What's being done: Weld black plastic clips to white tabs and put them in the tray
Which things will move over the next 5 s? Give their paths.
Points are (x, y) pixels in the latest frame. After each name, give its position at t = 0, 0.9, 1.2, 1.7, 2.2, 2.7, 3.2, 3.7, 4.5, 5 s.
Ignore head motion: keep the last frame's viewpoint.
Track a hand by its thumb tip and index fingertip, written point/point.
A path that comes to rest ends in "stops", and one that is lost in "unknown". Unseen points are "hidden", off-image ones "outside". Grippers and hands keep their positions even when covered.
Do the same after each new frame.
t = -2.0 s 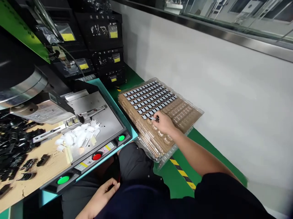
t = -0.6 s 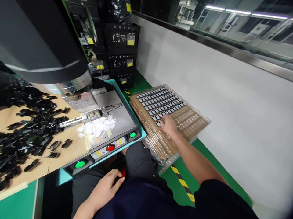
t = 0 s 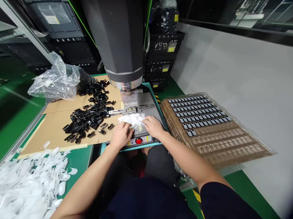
black plastic clip: (104, 126) (104, 126) (104, 126) (104, 126) (104, 126) (103, 125) (107, 125) (129, 109) stops
black plastic clip: (111, 127) (111, 127) (111, 127) (111, 127) (111, 127) (111, 123) (119, 117) (133, 108) stops
white plastic tab: hidden (126, 122) (128, 109) (128, 109) (127, 108) (127, 108) (127, 108) hidden hidden hidden
white plastic tab: hidden (147, 119) (136, 108) (133, 108) (131, 107) (131, 107) (131, 107) hidden hidden hidden
left hand: (133, 129)/(131, 127) (127, 123)/(127, 124) (128, 112)/(129, 112) (132, 115)/(134, 110) (103, 130)/(101, 126) (105, 133)/(105, 130) (107, 128)/(108, 124) (129, 110)/(129, 108) (117, 141)/(117, 129) (115, 144)/(117, 131)
right hand: (145, 125)/(142, 123) (148, 119)/(147, 119) (138, 110)/(135, 108) (134, 114)/(131, 107) (118, 123)/(116, 116) (113, 128)/(110, 125) (123, 118)/(118, 115) (134, 111)/(133, 107) (159, 132)/(157, 122) (160, 133)/(158, 125)

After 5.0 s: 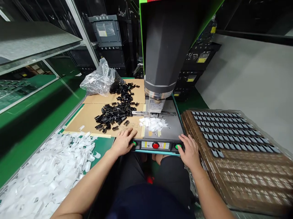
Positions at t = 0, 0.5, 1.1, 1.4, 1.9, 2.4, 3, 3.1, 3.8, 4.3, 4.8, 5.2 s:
black plastic clip: (153, 112) (153, 112) (153, 112) (153, 112) (153, 112) (153, 112) (152, 112) (151, 115) (155, 134) (152, 136) (154, 138) (164, 151)
black plastic clip: (157, 113) (157, 113) (157, 113) (157, 113) (157, 113) (157, 113) (158, 113) (161, 115) (160, 134) (161, 136) (161, 138) (169, 155)
left hand: (134, 143)/(137, 132) (129, 137)/(124, 127) (124, 125)/(122, 121) (121, 122)/(120, 120) (122, 118)/(120, 119) (133, 115)/(132, 115) (154, 114)/(154, 112) (154, 118)/(153, 115) (157, 139)/(153, 133) (152, 137)/(152, 132) (153, 138)/(153, 134) (162, 153)/(161, 150)
right hand: (180, 145)/(179, 136) (173, 136)/(173, 127) (170, 132)/(169, 124) (170, 131)/(169, 124) (169, 130)/(169, 124) (164, 120)/(164, 114) (158, 112)/(157, 111) (159, 116)/(160, 113) (157, 138)/(159, 132) (163, 135)/(161, 130) (161, 139)/(160, 134) (166, 156)/(166, 151)

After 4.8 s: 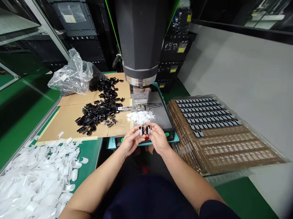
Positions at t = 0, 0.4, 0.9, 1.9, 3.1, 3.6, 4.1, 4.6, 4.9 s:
black plastic clip: (141, 130) (153, 141) (207, 143) hidden (201, 141) stops
black plastic clip: (148, 130) (157, 143) (210, 144) hidden (206, 141) stops
white plastic tab: hidden hidden hidden hidden hidden (147, 118) (152, 117) (138, 106) (137, 106)
white plastic tab: hidden hidden hidden hidden hidden (154, 118) (154, 118) (146, 106) (144, 106)
left hand: (140, 131)/(141, 127) (150, 143)/(149, 141) (150, 144)/(151, 144) unknown
right hand: (148, 130)/(147, 125) (155, 145)/(154, 140) (206, 143)/(208, 142) unknown

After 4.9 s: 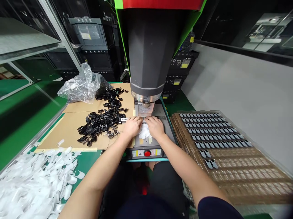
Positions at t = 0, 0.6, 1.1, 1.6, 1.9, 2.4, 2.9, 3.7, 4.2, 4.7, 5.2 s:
black plastic clip: (111, 135) (111, 135) (112, 133) (114, 134) (117, 133) (141, 119) (142, 118) hidden hidden hidden hidden
black plastic clip: (116, 132) (116, 132) (116, 132) (119, 130) (129, 126) (144, 118) (146, 118) hidden hidden hidden hidden
left hand: (141, 123)/(144, 120) (130, 130)/(130, 124) (113, 137)/(112, 136) (114, 137)/(114, 134) (116, 135)/(116, 134) (142, 120)/(141, 119) (136, 128)/(135, 120) (123, 153)/(127, 137) (124, 154)/(127, 137) (135, 143)/(129, 128) (145, 137)/(138, 125)
right hand: (147, 123)/(144, 119) (147, 124)/(144, 118) (121, 130)/(117, 128) (119, 132)/(121, 128) (132, 128)/(129, 124) (145, 121)/(146, 117) (156, 129)/(155, 122) (170, 149)/(166, 138) (169, 149)/(167, 138) (154, 134)/(155, 124) (148, 132)/(151, 122)

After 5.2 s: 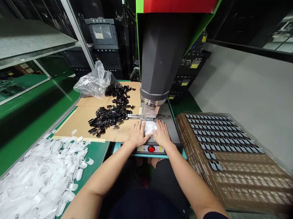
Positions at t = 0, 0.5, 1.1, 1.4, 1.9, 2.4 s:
black plastic clip: hidden (148, 115) (148, 136) (150, 142) (150, 143) (148, 144)
black plastic clip: hidden (153, 116) (155, 135) (154, 142) (154, 143) (157, 144)
left hand: (151, 134)/(144, 122) (149, 118)/(149, 114) (150, 140)/(147, 134) (151, 147)/(149, 140) (152, 148)/(149, 142) (148, 144)/(149, 139)
right hand: (154, 129)/(157, 120) (151, 117)/(152, 114) (152, 138)/(153, 132) (152, 146)/(153, 138) (152, 147)/(154, 140) (158, 145)/(157, 137)

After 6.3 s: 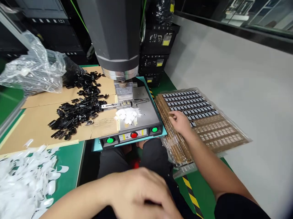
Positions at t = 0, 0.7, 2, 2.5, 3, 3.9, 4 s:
black plastic clip: hidden hidden hidden (70, 129) (65, 132) (123, 102) (125, 103)
black plastic clip: (89, 122) (89, 122) (89, 122) (89, 122) (86, 122) (130, 102) (129, 102)
left hand: outside (116, 119)/(117, 119) (127, 108)/(127, 102) (74, 130)/(69, 128) (67, 134)/(65, 134) (123, 103)/(123, 101) (125, 103)/(125, 101)
right hand: (170, 118)/(168, 114) (144, 116)/(142, 116) (132, 105)/(127, 103) (122, 109)/(118, 106) (92, 122)/(88, 122) (131, 103)/(129, 101) (130, 104)/(128, 101)

